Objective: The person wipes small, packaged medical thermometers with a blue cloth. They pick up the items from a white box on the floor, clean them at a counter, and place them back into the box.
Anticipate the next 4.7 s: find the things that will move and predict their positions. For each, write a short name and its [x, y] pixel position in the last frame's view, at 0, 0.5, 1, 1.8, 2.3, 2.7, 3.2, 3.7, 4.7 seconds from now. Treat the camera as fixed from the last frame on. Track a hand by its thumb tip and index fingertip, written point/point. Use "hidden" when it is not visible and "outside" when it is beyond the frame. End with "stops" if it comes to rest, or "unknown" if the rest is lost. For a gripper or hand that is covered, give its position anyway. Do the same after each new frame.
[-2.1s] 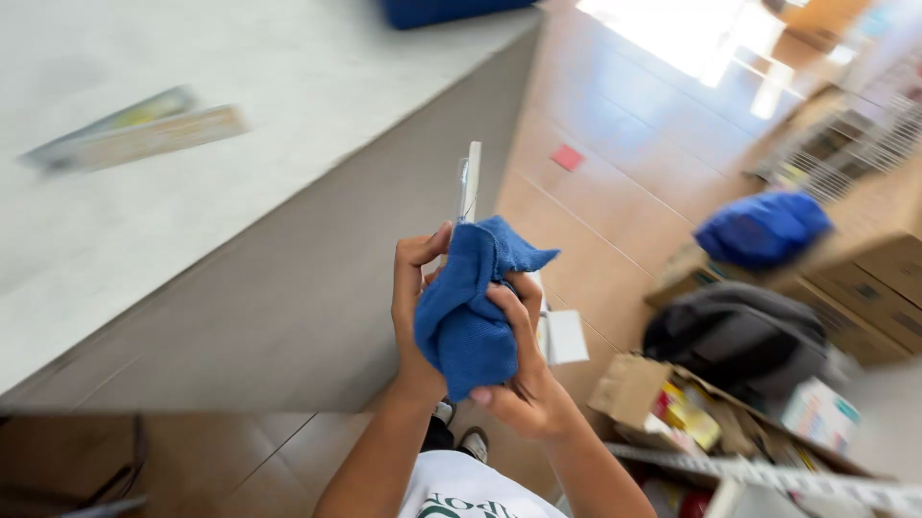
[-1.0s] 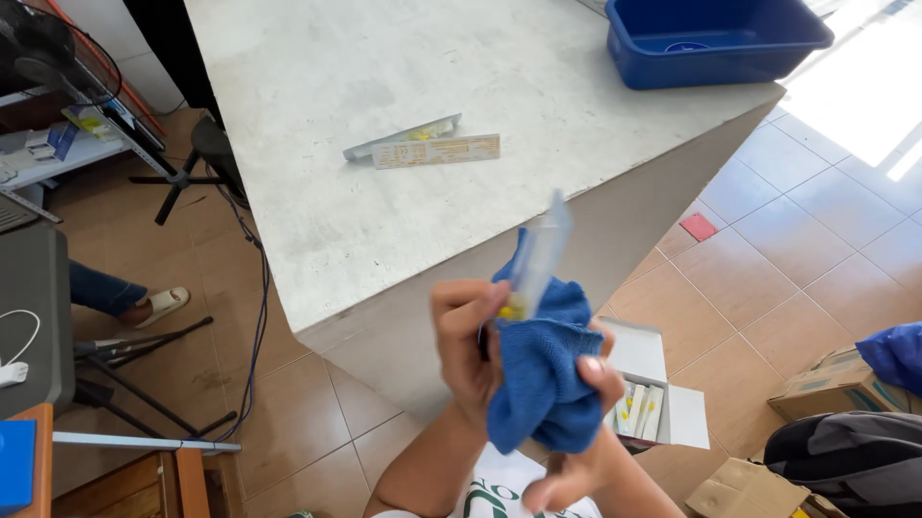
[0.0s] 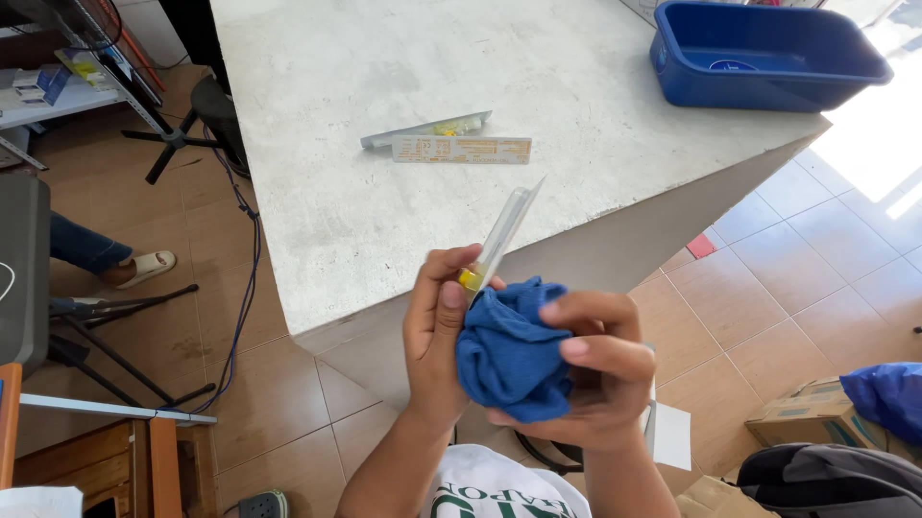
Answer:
blue cloth: [514, 350] [657, 405] [732, 444] [720, 397] [707, 348] [833, 362] [842, 360] [769, 405] [754, 407]
clear packet with yellow-capped item: [497, 242] [720, 307] [854, 425] [782, 341] [667, 324] [832, 324] [816, 354] [665, 370] [651, 377]
left hand: [452, 288]/[479, 248] [637, 319]/[671, 301] [766, 400]/[817, 403] [723, 377]/[744, 345] [609, 343]/[672, 295] [762, 359]/[785, 325] [787, 365]/[803, 341] [649, 358]/[659, 356] [636, 369]/[640, 369]
right hand: [488, 415]/[572, 346] [597, 423]/[672, 391] [681, 425]/[753, 425] [664, 413]/[721, 380] [675, 347]/[708, 330] [786, 365]/[825, 348] [836, 355]/[852, 340] [765, 396]/[773, 388] [743, 405]/[751, 393]

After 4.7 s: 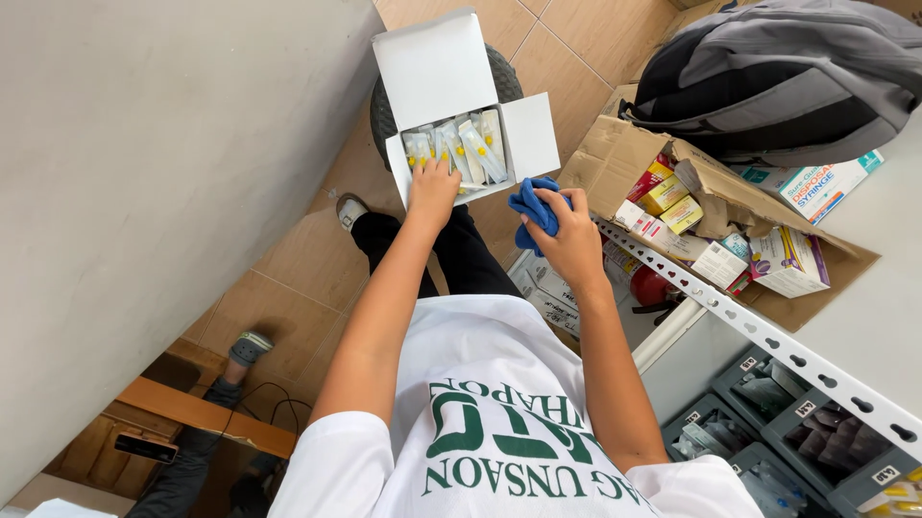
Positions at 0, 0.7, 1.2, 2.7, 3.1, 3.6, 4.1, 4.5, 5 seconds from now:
blue cloth: [536, 213] [378, 219] outside outside outside outside outside outside outside
clear packet with yellow-capped item: [465, 186] [469, 237] stops
clear packet with yellow-capped item: outside outside outside [309, 414] outside [572, 432] [329, 359] [576, 457] [321, 395]
left hand: [449, 181]/[452, 180] [245, 276]/[240, 257] unknown
right hand: [522, 216]/[534, 193] [376, 243]/[392, 179] outside [351, 515]/outside outside outside outside outside outside

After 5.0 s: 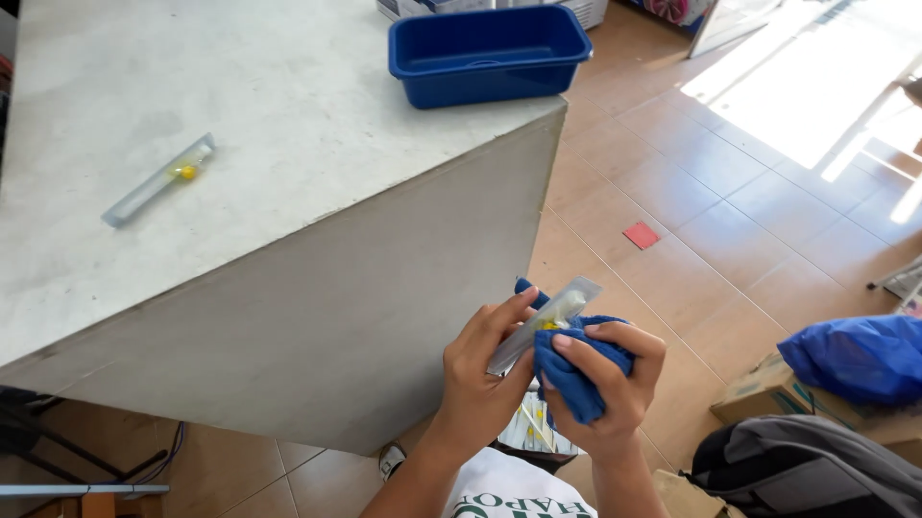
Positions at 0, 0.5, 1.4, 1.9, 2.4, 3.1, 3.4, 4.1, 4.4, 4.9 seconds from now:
blue cloth: [579, 367] [547, 353] [370, 349] [220, 234] [136, 227] [190, 241] [247, 260] [476, 342] [593, 338] [556, 361]
clear packet with yellow-capped item: [542, 327] [536, 305] [322, 283] [129, 185] [127, 204] [106, 202] [232, 239] [443, 322] [520, 319] [513, 293]
left hand: [543, 349]/[534, 291] [510, 344]/[524, 313] [311, 321]/[307, 266] [111, 233]/[122, 191] [124, 246]/[116, 232] [103, 237]/[78, 226] [236, 261]/[207, 259] [442, 354]/[443, 339] [493, 329]/[491, 307] [500, 309]/[501, 268]
right hand: [538, 372]/[562, 344] [509, 362]/[528, 333] [355, 373]/[345, 320] [210, 236]/[251, 169] [112, 247]/[122, 172] [168, 257]/[178, 207] [229, 268]/[268, 213] [442, 375]/[469, 331] [590, 363]/[589, 288] [522, 411]/[544, 345]

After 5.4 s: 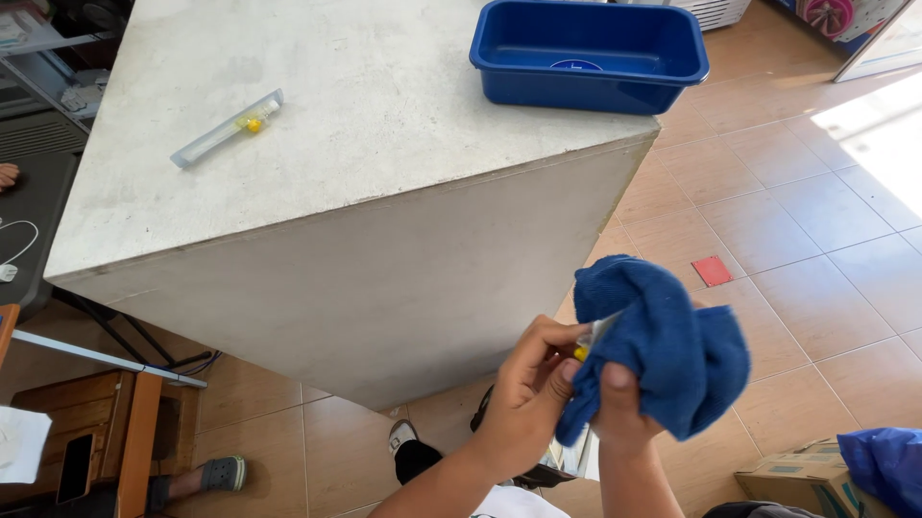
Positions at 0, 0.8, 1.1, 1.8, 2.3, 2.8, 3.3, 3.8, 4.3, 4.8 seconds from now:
blue cloth: [660, 345] [597, 340] [566, 371] [580, 374] [710, 353] [656, 394] [605, 376] [713, 412] [621, 381] [613, 415]
clear packet with yellow-capped item: [594, 340] [546, 330] [527, 317] [545, 310] [630, 360] [639, 347] [614, 320] [696, 368] [565, 462] [579, 477]
left hand: [576, 362]/[595, 337] [528, 350]/[536, 316] [516, 339]/[500, 284] [535, 330]/[542, 289] [618, 368]/[639, 340] [627, 355]/[648, 328] [603, 332]/[618, 300] [672, 376]/[699, 348] [603, 390]/[617, 384] [551, 399]/[562, 393]
right hand: [513, 368]/[554, 338] [561, 360]/[592, 322] [524, 384]/[563, 348] [532, 380]/[558, 355] [677, 362]/[686, 352] [612, 387]/[665, 376] [566, 374]/[609, 350] [679, 406]/[704, 387] [625, 375]/[645, 373] [611, 409]/[634, 402]

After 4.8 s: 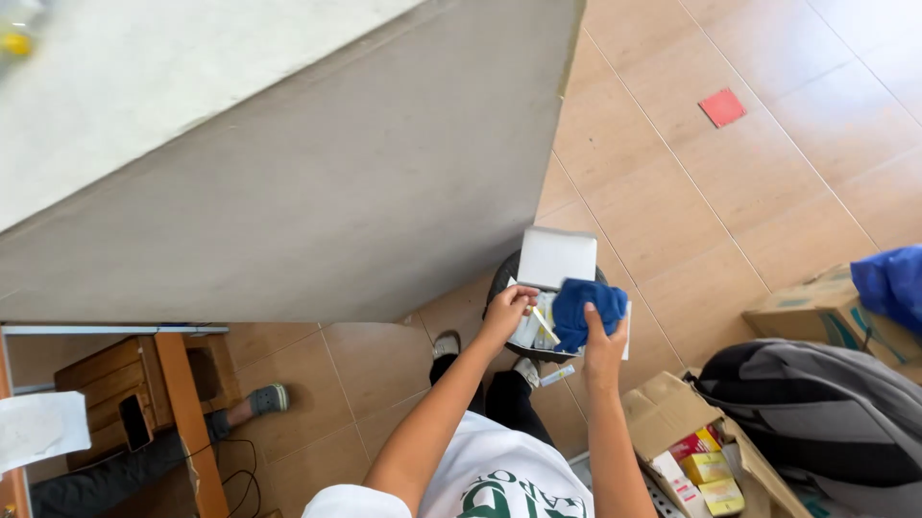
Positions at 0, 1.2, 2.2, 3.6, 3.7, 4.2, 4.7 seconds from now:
blue cloth: [588, 311] [228, 374] [571, 496] [609, 449] [612, 454] [615, 467] [560, 475]
clear packet with yellow-capped item: [556, 376] [556, 376] [556, 376] [617, 420] [615, 417] [622, 413] hidden
clear packet with yellow-capped item: [14, 36] [322, 227] [542, 485] [581, 442] [582, 444] [572, 458] [569, 396]
left hand: [526, 300]/[538, 292] [62, 320]/[28, 282] [554, 465]/[566, 461] [590, 416]/[588, 403] [592, 412]/[586, 398] [611, 404]/[611, 384] [544, 444]/[574, 422]
right hand: [585, 305]/[610, 293] [195, 406]/[250, 343] [576, 485]/[592, 502] [597, 438]/[622, 453] [598, 442]/[621, 458] [590, 459]/[623, 471] [545, 461]/[575, 481]

